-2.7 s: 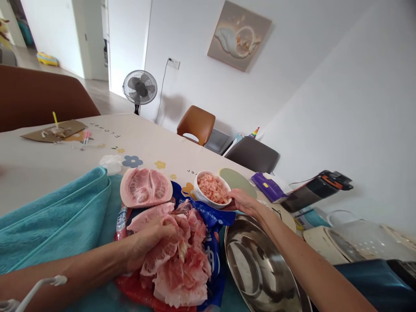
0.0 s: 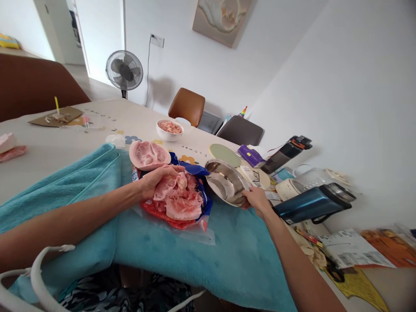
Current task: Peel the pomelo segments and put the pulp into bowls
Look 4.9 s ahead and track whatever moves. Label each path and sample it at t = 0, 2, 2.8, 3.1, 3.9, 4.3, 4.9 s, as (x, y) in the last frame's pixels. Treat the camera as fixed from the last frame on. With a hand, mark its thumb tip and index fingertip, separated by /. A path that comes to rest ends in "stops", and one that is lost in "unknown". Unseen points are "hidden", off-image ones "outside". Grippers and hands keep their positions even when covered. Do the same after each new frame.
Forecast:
left hand: (178, 175)/(185, 169) (180, 175)/(184, 172) (182, 173)/(187, 170) (183, 174)/(184, 172) (181, 181)/(179, 176) (186, 181)/(180, 178) (185, 184)/(180, 182)
right hand: (242, 193)/(242, 194) (242, 183)/(247, 181) (183, 179)/(180, 177) (181, 189)/(184, 186) (193, 180)/(193, 177) (179, 190)/(181, 179) (185, 185)/(180, 184)

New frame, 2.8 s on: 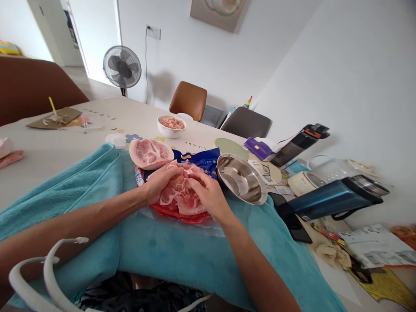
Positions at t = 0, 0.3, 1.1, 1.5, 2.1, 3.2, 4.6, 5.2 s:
left hand: (187, 172)/(192, 168) (188, 173)/(189, 171) (186, 181)/(183, 175) (191, 181)/(185, 178) (191, 184)/(185, 182) (190, 185)/(187, 183) (189, 183)/(187, 180) (186, 177)/(184, 175)
right hand: (188, 179)/(184, 176) (187, 190)/(190, 186) (199, 179)/(199, 176) (184, 190)/(186, 178) (191, 185)/(185, 183) (192, 181)/(191, 185) (244, 172)/(239, 170) (202, 176)/(198, 174)

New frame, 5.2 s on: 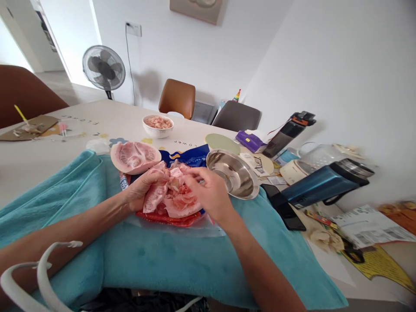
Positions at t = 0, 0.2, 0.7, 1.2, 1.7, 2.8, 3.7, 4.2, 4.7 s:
left hand: (172, 179)/(169, 177) (171, 177)/(168, 174) (178, 189)/(174, 181) (178, 181)/(171, 182) (173, 190)/(173, 186) (172, 190)/(166, 190) (172, 188)/(170, 188) (171, 185)/(172, 181) (174, 183)/(172, 180)
right hand: (187, 176)/(184, 175) (171, 184)/(170, 176) (179, 184)/(175, 177) (177, 185)/(171, 181) (177, 186)/(171, 183) (177, 188)/(166, 182) (179, 184)/(181, 184) (190, 179)/(191, 178) (233, 158)/(232, 158)

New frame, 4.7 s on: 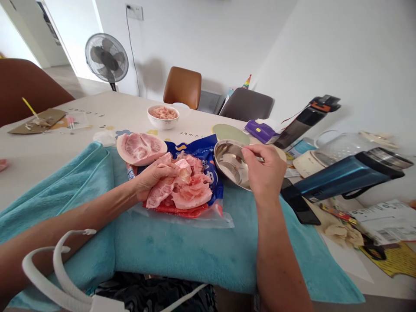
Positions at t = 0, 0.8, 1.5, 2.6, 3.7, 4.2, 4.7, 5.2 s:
pink pomelo segment: (162, 188) (163, 185) (160, 180) (161, 180) (164, 186) stops
left hand: (181, 174)/(178, 172) (180, 168)/(179, 166) (172, 160)/(169, 159) (174, 163)/(174, 162) (184, 169)/(179, 169) (185, 170)/(182, 173) (187, 177)/(182, 178) (184, 178)/(182, 178)
right hand: (244, 148)/(242, 148) (193, 168)/(187, 169) (174, 198)/(176, 205) (188, 182)/(185, 188) (185, 173)/(181, 166) (183, 175)/(180, 176) (190, 176)/(184, 181) (194, 170)/(193, 183)

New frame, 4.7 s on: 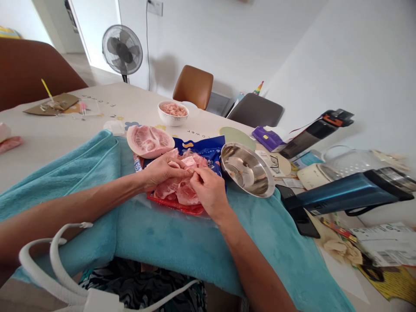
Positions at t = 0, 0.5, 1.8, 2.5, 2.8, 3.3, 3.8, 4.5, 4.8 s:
left hand: (193, 174)/(188, 175) (190, 175)/(188, 175) (194, 174)/(185, 173) (192, 171)/(191, 172) (193, 173)/(188, 173) (192, 173)/(190, 169) (188, 172)/(191, 165) (192, 176)/(189, 178) (191, 179)/(187, 183)
right hand: (196, 173)/(189, 178) (202, 167)/(199, 181) (244, 161)/(241, 162) (191, 178)/(187, 178) (193, 180)/(190, 186) (212, 166)/(208, 169) (248, 157)/(243, 157) (193, 177)/(190, 176) (196, 178)/(190, 181)

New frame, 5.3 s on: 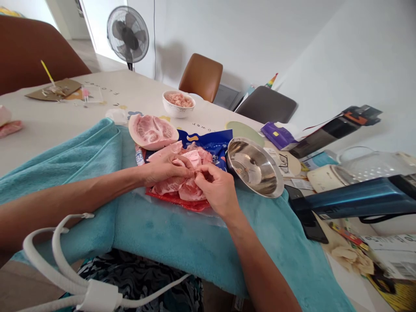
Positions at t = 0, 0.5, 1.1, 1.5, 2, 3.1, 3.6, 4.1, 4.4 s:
left hand: (195, 175)/(190, 177) (196, 174)/(192, 176) (198, 172)/(192, 174) (195, 177)/(193, 174) (195, 178)/(193, 173) (193, 167)/(192, 163) (195, 164)/(195, 164) (193, 165)/(197, 162) (194, 162)/(195, 161)
right hand: (198, 174)/(193, 177) (195, 172)/(193, 173) (198, 165)/(197, 169) (201, 167)/(202, 172) (202, 166)/(204, 168) (275, 151)/(272, 150) (219, 162)/(208, 157) (190, 171)/(183, 161) (194, 163)/(184, 160)

